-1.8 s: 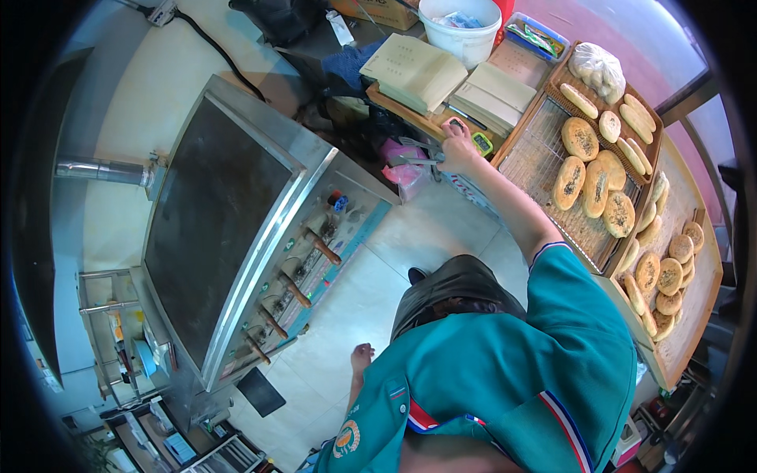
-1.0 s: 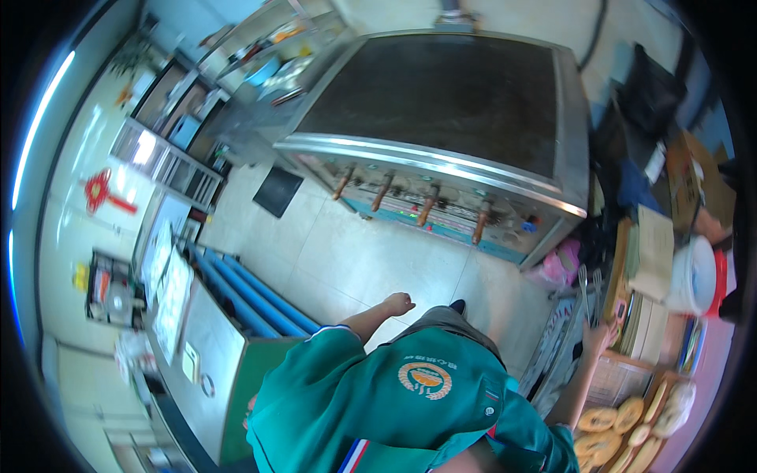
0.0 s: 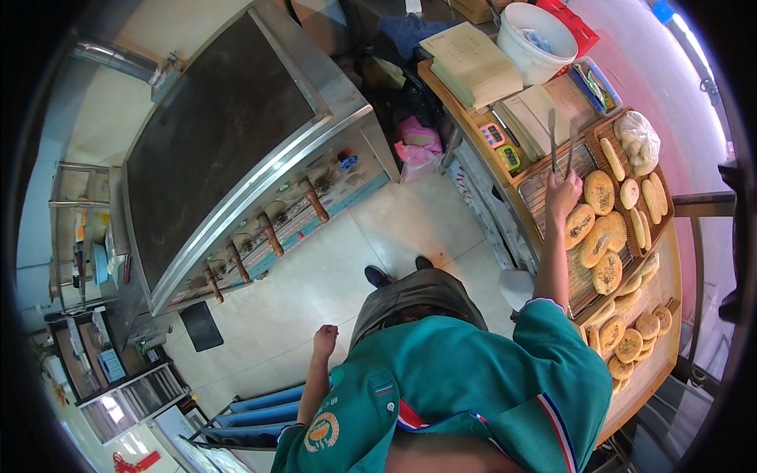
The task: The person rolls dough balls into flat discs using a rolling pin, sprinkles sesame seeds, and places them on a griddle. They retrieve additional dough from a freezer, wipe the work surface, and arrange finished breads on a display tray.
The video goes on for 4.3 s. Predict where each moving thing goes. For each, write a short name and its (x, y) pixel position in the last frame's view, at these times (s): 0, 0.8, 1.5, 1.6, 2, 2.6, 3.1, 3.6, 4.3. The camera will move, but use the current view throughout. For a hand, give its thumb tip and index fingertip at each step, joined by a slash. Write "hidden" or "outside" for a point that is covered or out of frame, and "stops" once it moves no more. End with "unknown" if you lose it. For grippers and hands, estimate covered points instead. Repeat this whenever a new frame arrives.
clear plastic sheet: hidden (114, 252) (114, 252) (114, 252) (114, 252) (100, 260) (122, 300) (108, 306) (108, 306)
dark brown rolling pin: (124, 267) (124, 267) (124, 267) (124, 267) (133, 265) (136, 273) stops
left hand: (335, 327)/(335, 330) (285, 386)/(291, 388) (247, 402)/(252, 403) (239, 404)/(243, 407) (142, 337)/(143, 336) (97, 272)/(92, 268) (104, 323)/(104, 324) (94, 312)/(93, 312) (95, 266)/(93, 268)
right hand: (551, 172)/(570, 168) (217, 345)/(211, 344) (140, 298)/(136, 294) (138, 285)/(135, 281) (139, 262)/(136, 257) (140, 272)/(136, 266) (141, 269)/(138, 261) (143, 275)/(139, 267) (145, 275)/(140, 264)

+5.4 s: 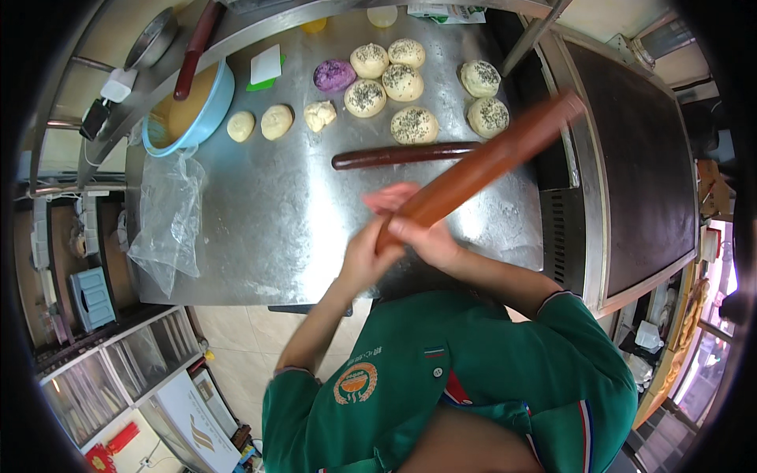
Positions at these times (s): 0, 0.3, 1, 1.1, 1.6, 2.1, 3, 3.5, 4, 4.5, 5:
dark brown rolling pin: (408, 154) (408, 163) (266, 225) stops
long orange-brown rolling pin: (479, 168) (522, 172) (505, 193) (509, 189) (508, 185) (461, 215) (478, 176) stops
sesame-topped dough piece: (414, 125) (414, 125) (414, 125) (417, 127) (454, 229) (454, 229) (450, 221) (447, 222) (446, 222) (483, 206) (632, 224)
left hand: (384, 232)/(379, 209) (385, 181)/(386, 155) (373, 142)/(359, 137) (408, 121)/(392, 121) (445, 205)/(435, 172) (442, 218)/(423, 193) (451, 256)/(452, 210) (441, 273)/(446, 232) (416, 205)/(410, 196) (466, 200)/(459, 184) (601, 184)/(598, 159)
right hand: (395, 232)/(391, 191) (495, 215)/(502, 206) (510, 240)/(519, 228) (511, 239)/(519, 227) (511, 237)/(518, 221) (488, 254)/(491, 231) (471, 222)/(480, 184) (447, 279)/(453, 234) (447, 251)/(462, 205) (474, 223)/(480, 204) (638, 231)/(639, 217)

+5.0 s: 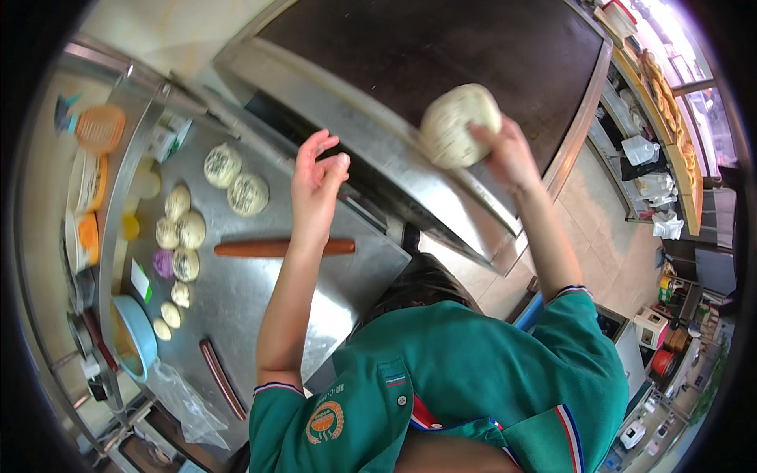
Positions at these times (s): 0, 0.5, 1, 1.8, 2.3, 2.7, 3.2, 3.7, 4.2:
long orange-brown rolling pin: (284, 247) (284, 247) (284, 247) (275, 240) (264, 239) (291, 306) (282, 262) (283, 245) (283, 245)
sesame-topped dough piece: (460, 125) (504, 60) stops
sesame-topped dough piece: (247, 194) (247, 194) (247, 194) (264, 207) (290, 311) (273, 322) (273, 322) (279, 304) (342, 176)
left hand: (344, 159)/(326, 133) (489, 89)/(482, 58) (492, 120)/(493, 87) (266, 199)/(250, 187) (309, 286)/(285, 268) (273, 318)/(243, 314) (259, 283)/(239, 276) (265, 299)/(265, 289) (285, 190)/(279, 171)
right hand: (472, 126)/(462, 107) (518, 88)/(526, 58) (499, 98)/(501, 72) (334, 249)/(313, 222) (314, 252)/(305, 232) (340, 306)/(323, 289) (321, 262)/(308, 246) (300, 318)/(280, 286) (369, 178)/(350, 152)

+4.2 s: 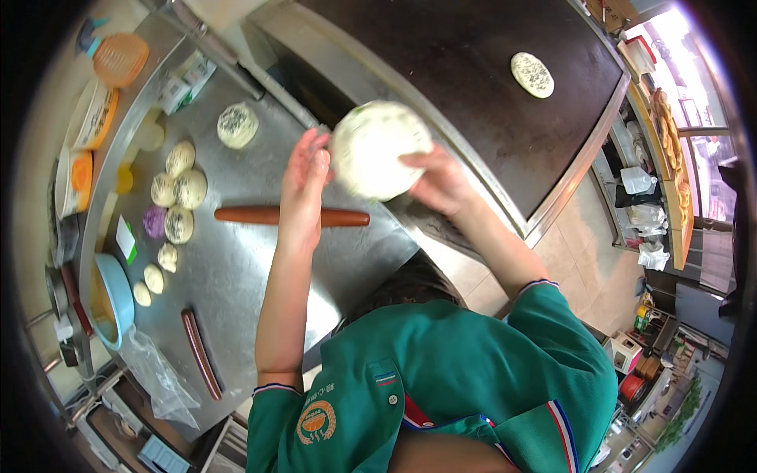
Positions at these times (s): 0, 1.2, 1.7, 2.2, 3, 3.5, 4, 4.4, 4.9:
long orange-brown rolling pin: (291, 216) (271, 213) (275, 262) (288, 251) (289, 225) (289, 225) (289, 225) (282, 223) (260, 214)
sesame-topped dough piece: (380, 149) (492, 35) stops
sesame-topped dough piece: (238, 125) (287, 282) (287, 283) (288, 277) (278, 235) (568, 88) (562, 71) stops
sesame-topped dough piece: (179, 225) (179, 225) (179, 225) (179, 225) (179, 225) (179, 225) (179, 225) (197, 230) (229, 252)
left hand: (316, 154)/(308, 135) (275, 279)/(248, 264) (292, 271)/(260, 255) (260, 244)/(234, 233) (239, 262)/(227, 242) (321, 193)/(302, 162) (181, 236)/(173, 246) (196, 227)/(188, 226) (317, 276)/(288, 255)
right hand: (407, 156)/(388, 129) (325, 223)/(308, 196) (322, 264)/(308, 245) (314, 248)/(303, 233) (286, 250)/(274, 222) (563, 95)/(571, 83) (476, 82)/(472, 71) (316, 253)/(307, 205) (322, 235)/(309, 206)

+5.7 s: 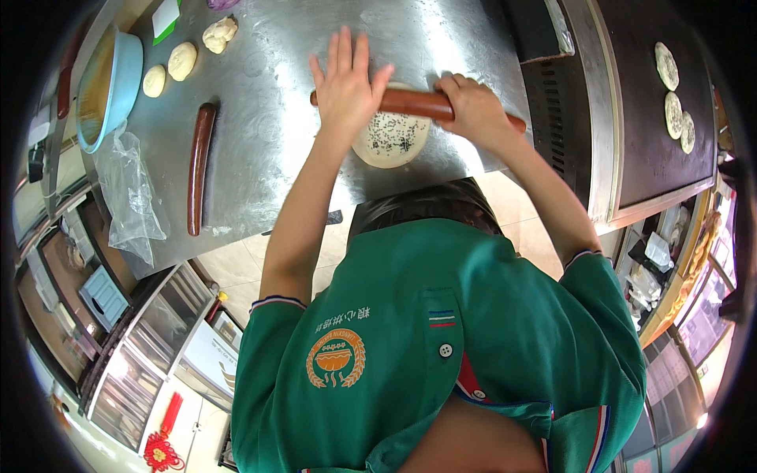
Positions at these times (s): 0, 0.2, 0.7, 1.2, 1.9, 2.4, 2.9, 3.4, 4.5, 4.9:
long orange-brown rolling pin: (418, 104) (417, 80) (451, 31) (451, 31) (451, 31) (451, 31) (434, 37) (406, 67) (404, 45) (427, 47)
sesame-topped dough piece: (392, 130) (392, 130) (387, 127) (478, 78) (681, 85) (685, 95) stops
sesame-topped dough piece: outside outside outside outside outside outside (380, 82) (379, 128) (382, 117) (380, 119)
left hand: (390, 71)/(363, 33) (396, 86)/(371, 38) (364, 136)/(348, 131) (449, 52)/(418, 26) (367, 108)/(339, 72) outside (371, 74)/(340, 42) (415, 121)/(397, 84) (386, 142)/(382, 96) (345, 106)/(334, 86)
right hand: (443, 121)/(439, 91) (451, 103)/(449, 80) (405, 125)/(395, 119) (498, 96)/(480, 62) (683, 79)/(690, 77) (516, 86)/(513, 55) (480, 104)/(487, 61) (460, 116)/(465, 91) (444, 83)/(447, 55) (401, 165)/(398, 103)

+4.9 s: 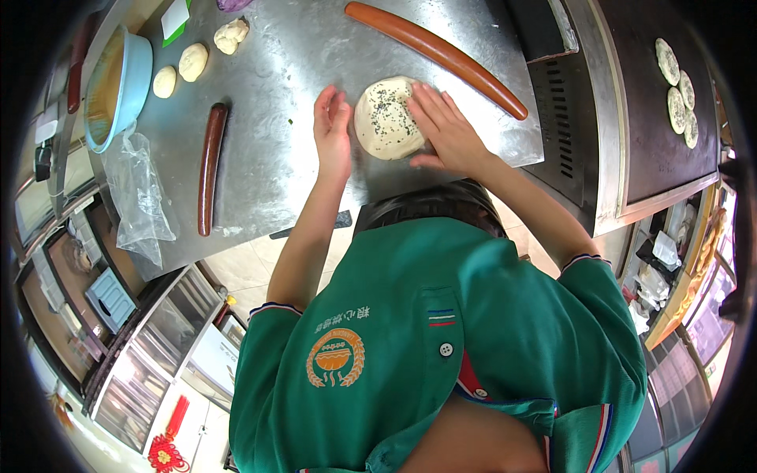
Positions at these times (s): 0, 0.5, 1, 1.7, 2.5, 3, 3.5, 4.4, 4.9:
long orange-brown rolling pin: (440, 54) (440, 54) (440, 54) (440, 54) (440, 54) (440, 54) (470, 41) (343, 110) (343, 110)
sesame-topped dough piece: (392, 118) (399, 118) (516, 72) hidden (666, 28) stops
left hand: (357, 106)/(346, 86) (382, 111)/(375, 106) (475, 26)/(490, 26) (525, 14)/(524, 2) (684, 100)/(691, 87) (673, 93)/(691, 78) (381, 92)/(341, 66) outside (232, 115)/(232, 103)
right hand: (413, 164)/(409, 102) (413, 172)/(417, 116) (535, 83)/(511, 54) unknown

